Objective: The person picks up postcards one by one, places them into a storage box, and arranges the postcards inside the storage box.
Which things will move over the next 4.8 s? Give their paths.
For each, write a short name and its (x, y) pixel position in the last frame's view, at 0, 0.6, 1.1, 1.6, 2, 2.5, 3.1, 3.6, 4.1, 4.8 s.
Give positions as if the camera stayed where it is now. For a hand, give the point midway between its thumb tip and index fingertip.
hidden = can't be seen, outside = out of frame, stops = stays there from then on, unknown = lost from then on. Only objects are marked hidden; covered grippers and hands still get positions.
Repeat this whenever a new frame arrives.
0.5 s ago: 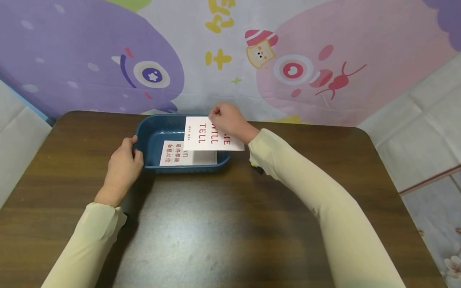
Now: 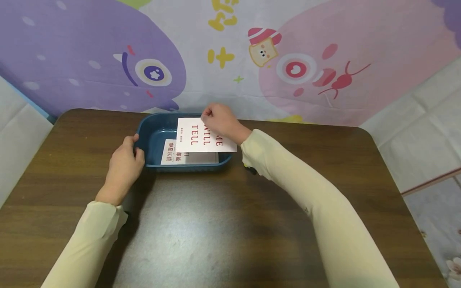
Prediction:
white postcard with red "TIME WILL TELL" lettering: (206, 135) (198, 138) (192, 140) (189, 142) (190, 144) (189, 149) (190, 152) stops
right hand: (202, 119) (195, 121) (189, 123) (187, 124) (188, 128) (187, 134) (187, 139) stops

